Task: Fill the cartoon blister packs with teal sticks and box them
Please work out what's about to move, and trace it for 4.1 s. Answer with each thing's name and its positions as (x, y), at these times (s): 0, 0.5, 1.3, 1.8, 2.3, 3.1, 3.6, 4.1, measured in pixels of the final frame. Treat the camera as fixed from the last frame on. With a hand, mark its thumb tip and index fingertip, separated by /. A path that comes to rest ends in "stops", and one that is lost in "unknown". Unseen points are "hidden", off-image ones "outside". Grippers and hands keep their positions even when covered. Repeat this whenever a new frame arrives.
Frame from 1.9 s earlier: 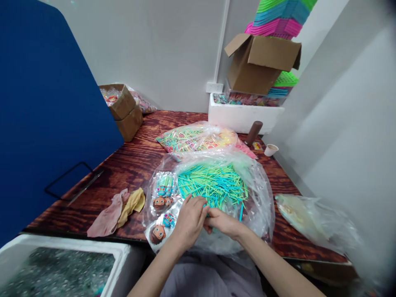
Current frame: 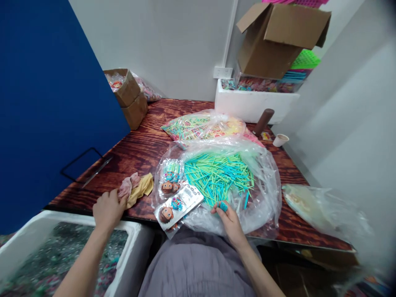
pink cloth: (126, 189) (122, 192) (117, 197) stops
silver cartoon pack: (178, 205) (178, 205) (178, 205) (188, 200) (181, 207) (177, 213) (174, 224) hidden
bunch of teal sticks: (222, 206) (222, 208) (221, 208) (221, 209) (220, 209) (224, 206) (216, 195) (209, 186)
right hand: (217, 206)/(215, 208) (216, 208)/(213, 208) (216, 208)/(213, 208) (216, 209)/(213, 209) (216, 209)/(212, 208) (219, 204)/(216, 205) (215, 185)/(209, 184) (214, 190)/(209, 190)

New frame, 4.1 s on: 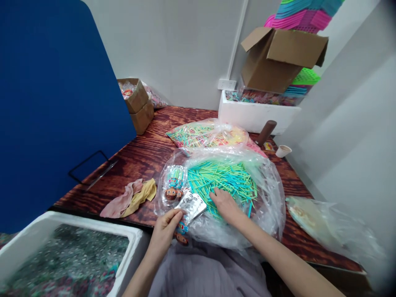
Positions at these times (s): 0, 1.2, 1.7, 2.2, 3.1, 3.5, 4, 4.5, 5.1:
silver cartoon pack: hidden (201, 241) (202, 232) (196, 232) (179, 180) (176, 181) (178, 178) (177, 182) (177, 182)
bunch of teal sticks: (213, 195) (216, 203) (207, 212) (199, 225) (179, 177) (177, 178) (178, 176) stops
bunch of green sticks: hidden hidden hidden hidden hidden hidden (223, 171) (212, 204) (219, 212)
right hand: (217, 199)/(212, 199) (214, 195)/(210, 201) (211, 202)/(203, 196) (204, 216)/(200, 216) (207, 177)/(204, 176) (209, 174)/(206, 174) (221, 171)/(219, 173) (208, 200)/(207, 206) (213, 211)/(208, 216)

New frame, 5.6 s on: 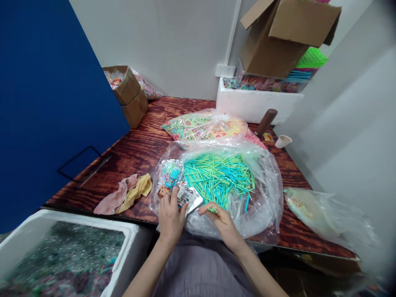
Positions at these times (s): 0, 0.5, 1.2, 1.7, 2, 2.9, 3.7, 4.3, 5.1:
silver cartoon pack: (186, 203) (182, 204) (174, 208) (172, 212) (173, 212) (176, 217) (182, 228) (183, 225) (184, 225)
bunch of green sticks: (213, 210) (214, 210) (215, 210) (218, 200) (225, 167) (216, 171) (198, 184) (195, 186) (190, 210)
left hand: (184, 202)/(178, 188) (177, 194)/(179, 195) (170, 190)/(171, 200) (168, 197)/(169, 199) (169, 198)/(171, 196) (178, 203)/(183, 202) (184, 212)/(190, 210) (186, 209)/(191, 206) (186, 209)/(187, 202)
right hand: (206, 210)/(201, 214) (208, 210)/(203, 215) (209, 211)/(205, 216) (212, 197)/(211, 201) (222, 167)/(220, 171) (211, 174)/(212, 174) (190, 185)/(186, 187) (187, 188)/(184, 191) (193, 199)/(190, 203)

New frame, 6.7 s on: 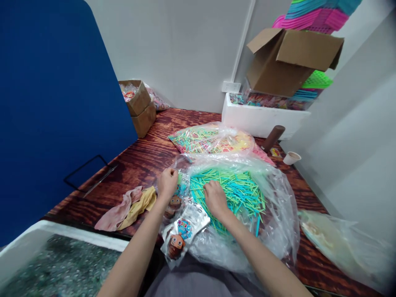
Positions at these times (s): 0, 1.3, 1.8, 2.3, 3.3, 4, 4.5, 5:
bunch of green and teal sticks: hidden (231, 189) (225, 188) (256, 203) (267, 222) (235, 226) (237, 228) (205, 236)
left hand: (177, 171)/(178, 176) (211, 210)/(214, 205) (219, 182)/(212, 171) (211, 197)/(210, 191) (213, 228)/(215, 223) (189, 227)/(187, 217) (184, 224)/(179, 207) (183, 203)/(188, 194)
right hand: (207, 190)/(204, 191) (226, 186)/(227, 191) (219, 186)/(222, 187) (249, 202)/(245, 201) (260, 219)/(254, 217) (229, 224)/(223, 222) (231, 226)/(225, 223) (203, 236)/(194, 235)

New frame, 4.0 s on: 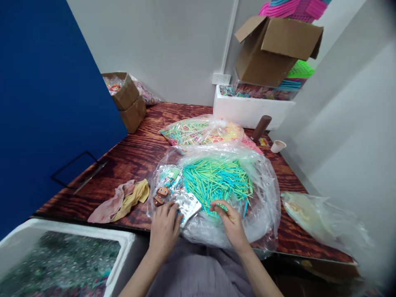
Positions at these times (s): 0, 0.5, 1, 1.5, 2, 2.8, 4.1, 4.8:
bunch of green sticks: (173, 174) (173, 174) (167, 175) (166, 177) (168, 178) (167, 170) stops
bunch of green and teal sticks: (222, 207) (225, 210) (195, 218) (193, 217) (187, 178) (199, 175) (219, 217) (220, 218)
left hand: (181, 213)/(179, 204) (176, 211)/(171, 196) (175, 192)/(180, 184) (165, 192)/(163, 180) (165, 193)/(166, 182) (163, 186)/(165, 180) (118, 193)/(117, 195) (165, 210)/(165, 209)
right hand: (216, 206)/(211, 206) (219, 209)/(214, 207) (193, 219)/(184, 219) (190, 217)/(185, 217) (184, 179)/(185, 180) (193, 174)/(193, 175) (213, 216)/(209, 218) (213, 217)/(209, 219)

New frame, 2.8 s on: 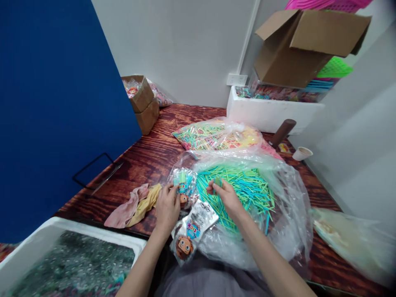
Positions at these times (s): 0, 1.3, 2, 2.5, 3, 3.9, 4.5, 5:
pink cloth: (126, 210) (130, 203) (125, 207) stops
silver cartoon pack: (194, 230) (194, 230) (194, 230) (203, 227) (203, 232) (199, 241) (194, 244) (209, 250)
bunch of green and teal sticks: (218, 184) (241, 234) (242, 234) (240, 234) (240, 235) (240, 230) (232, 198) (230, 194)
left hand: (178, 193)/(181, 186) (133, 197)/(131, 199) (182, 221)/(181, 219) (193, 220)/(193, 207) (195, 219)/(194, 210) (199, 215)/(197, 217) (197, 223)/(198, 223) (210, 225)/(211, 225)
right hand: (212, 183)/(210, 184) (235, 232)/(230, 234) (234, 234)/(229, 234) (234, 234)/(229, 234) (233, 234)/(228, 233) (234, 230)/(229, 226) (232, 198)/(229, 203) (232, 186)/(229, 188)

